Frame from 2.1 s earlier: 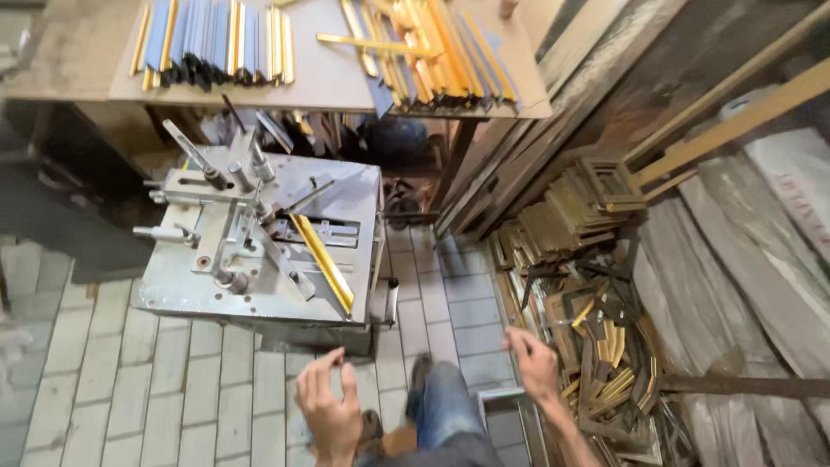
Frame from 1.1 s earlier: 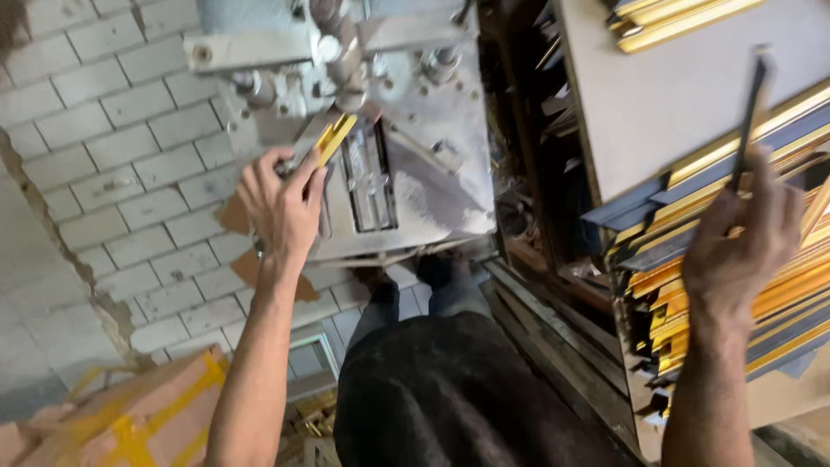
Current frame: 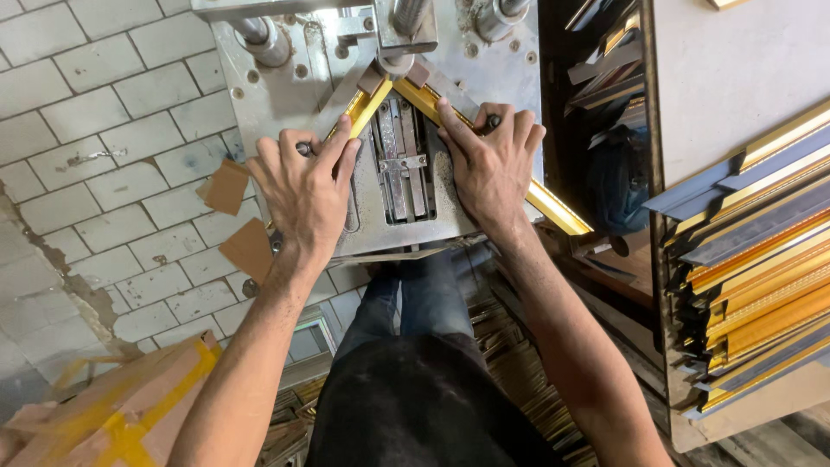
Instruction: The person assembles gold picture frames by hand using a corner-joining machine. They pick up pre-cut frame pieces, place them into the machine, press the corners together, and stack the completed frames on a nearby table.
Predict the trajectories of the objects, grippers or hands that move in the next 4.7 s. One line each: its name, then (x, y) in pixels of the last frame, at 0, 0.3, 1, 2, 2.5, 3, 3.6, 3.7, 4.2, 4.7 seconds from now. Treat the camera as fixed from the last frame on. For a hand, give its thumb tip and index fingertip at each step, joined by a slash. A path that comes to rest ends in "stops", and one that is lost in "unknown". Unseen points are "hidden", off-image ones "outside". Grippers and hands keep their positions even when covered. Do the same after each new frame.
short gold frame strip: (353, 119) (351, 122) (343, 118) (303, 308) (270, 392) outside (270, 366) (281, 337) (289, 339) (291, 341)
long gold frame strip: (493, 158) (489, 174) (492, 162) (424, 261) (388, 354) outside (279, 218) (282, 193) (296, 190) (295, 190)
L-shaped gold half frame: outside outside outside outside hidden hidden (494, 230) (494, 224) (485, 242) (487, 211)
left hand: (356, 151)/(347, 124) (354, 145)/(341, 120) (351, 144)/(342, 119) (382, 238)/(377, 234) unknown
right hand: (444, 135)/(444, 107) (433, 135)/(439, 108) (429, 129)/(448, 97) outside unknown

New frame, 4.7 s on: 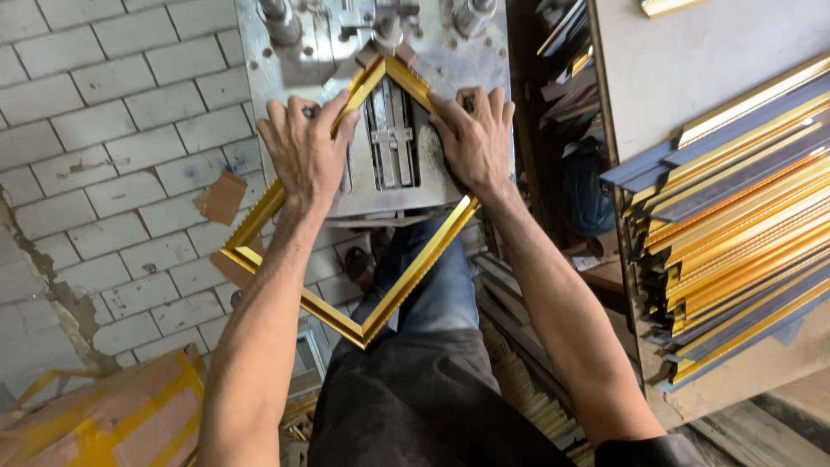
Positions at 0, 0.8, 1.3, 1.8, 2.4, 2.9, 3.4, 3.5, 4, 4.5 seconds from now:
short gold frame strip: (293, 296) (292, 289) (234, 257) (437, 168) (440, 133) (433, 116) (437, 103) (435, 107) (432, 113) (456, 189)
long gold frame strip: (306, 156) (303, 155) (303, 135) (419, 286) (435, 271) (427, 250) (428, 245) (421, 250) (417, 248) (397, 298)
L-shaped gold half frame: (472, 205) (465, 199) (450, 242) (231, 260) (246, 255) (232, 211) (229, 220) (227, 223) (223, 219) (284, 213)
left hand: (359, 116)/(342, 93) (357, 113)/(343, 89) (289, 306)/(301, 306) (375, 99)/(370, 101) (358, 134)/(343, 114) (351, 133)/(336, 108) (350, 113)/(336, 91) (350, 118)/(338, 97) (343, 117)/(326, 96) (256, 166)/(228, 158)
right hand: (432, 117)/(434, 94) (432, 111)/(440, 96) (365, 146)/(370, 100) (390, 309)/(392, 317) (441, 146)/(443, 122) (429, 130)/(427, 102) (429, 114)/(436, 103) (430, 118)/(433, 106) (427, 121)/(424, 98) (435, 295)/(415, 281)

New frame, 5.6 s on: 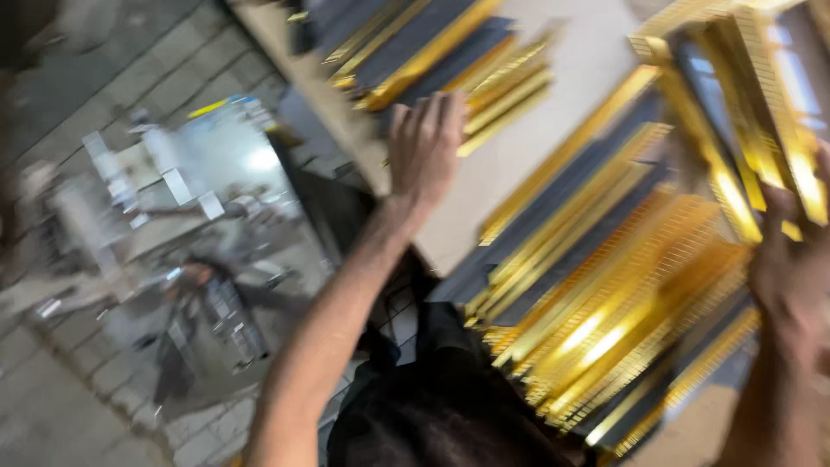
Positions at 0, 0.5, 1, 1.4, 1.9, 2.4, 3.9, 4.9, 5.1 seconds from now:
short gold frame strip: (447, 119) (199, 319) (195, 300) (189, 307) (204, 300) (216, 292) (226, 300) (224, 290) (226, 289)
metal adjustment knob: hidden hidden hidden hidden hidden hidden (209, 114) (214, 104) (180, 116)
left hand: (460, 113)/(457, 96) (206, 351)/(186, 332) (209, 322)/(184, 310) (191, 339)/(181, 319) (214, 324)/(193, 310) (224, 311)/(204, 299) (241, 309)/(220, 295) (237, 302)/(220, 289) (239, 303)/(224, 289)
right hand: (757, 199)/(802, 165) (354, 324)/(345, 297) (287, 281)/(285, 265) (281, 289)/(285, 275) (285, 281)/(291, 268) (297, 276)/(302, 267) (190, 87)/(207, 101) (220, 108)/(206, 83) (200, 112)/(176, 114)

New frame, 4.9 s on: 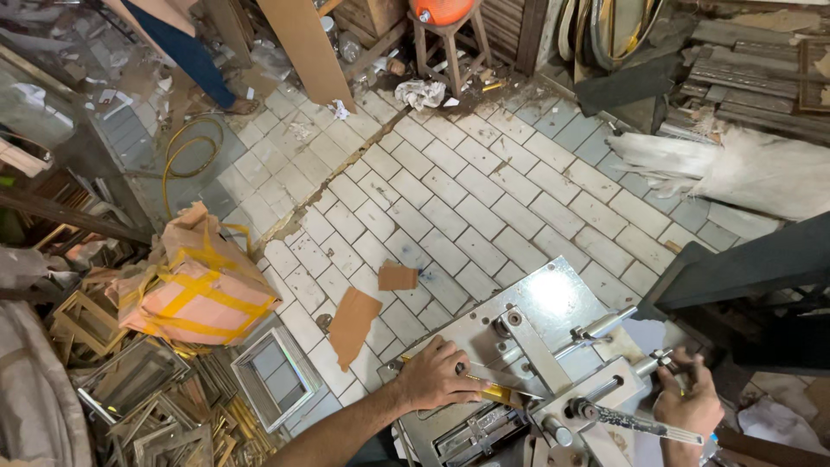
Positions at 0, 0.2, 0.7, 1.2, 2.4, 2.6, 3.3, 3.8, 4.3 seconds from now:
short gold frame strip: (486, 389) (487, 389) (474, 398) (473, 402) (498, 398) (495, 396) (482, 388) stops
metal adjustment knob: (663, 359) (660, 361) (666, 377) (669, 373) hidden hidden hidden hidden hidden
left hand: (476, 403)/(488, 387) (475, 402)/(487, 387) (466, 413)/(479, 397) (465, 411)/(478, 396) (479, 404)/(491, 389) (475, 402)/(484, 389) (462, 394)/(472, 380) stops
right hand: (662, 367)/(684, 353) (669, 378)/(664, 362) (640, 365)/(658, 358) (665, 402)/(666, 360) outside outside outside outside outside

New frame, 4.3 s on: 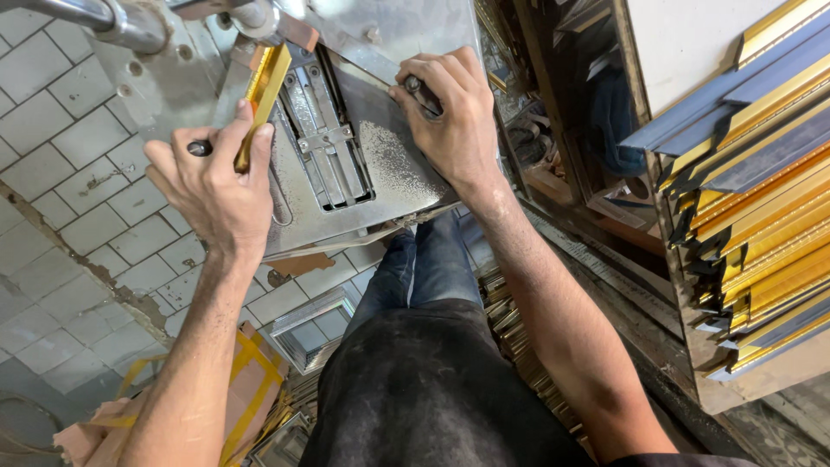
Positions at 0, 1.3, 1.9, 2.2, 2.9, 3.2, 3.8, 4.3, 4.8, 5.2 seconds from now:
short gold frame strip: (262, 104) (266, 141) (275, 129) (282, 118) (273, 128) (278, 140) (266, 129) (270, 93) (254, 100) (255, 100)
left hand: (270, 139)/(249, 121) (288, 154)/(265, 129) (295, 147)/(267, 122) (298, 141)/(276, 116) (296, 146)/(265, 118) (292, 157)/(267, 130) (280, 145)/(258, 120) (276, 129)/(252, 106) (261, 137)/(237, 115) (263, 137)/(240, 120)
right hand: (395, 91)/(405, 73) outside outside outside outside outside outside (412, 97)/(418, 51) (395, 98)/(406, 68) (392, 98)/(402, 75)

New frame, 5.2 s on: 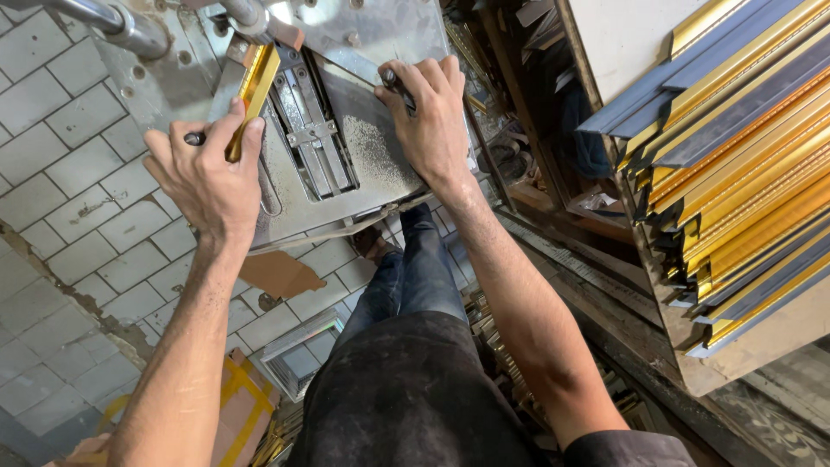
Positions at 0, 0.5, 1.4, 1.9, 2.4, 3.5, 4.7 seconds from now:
short gold frame strip: (253, 99) (253, 99) (253, 92) (252, 89) (251, 89) (252, 85) outside
long gold frame strip: hidden hidden outside (425, 146) (416, 112) (417, 109) (782, 47)
left hand: (260, 132)/(239, 116) (255, 140)/(237, 122) (253, 128)/(244, 117) (274, 118)/(248, 96) (275, 126)/(251, 103) (270, 115)/(247, 93) outside
right hand: (377, 91)/(385, 70) (383, 98)/(388, 74) outside (431, 168)/(416, 138) (382, 101)/(373, 71) (362, 95)/(348, 56) (813, 181)/outside

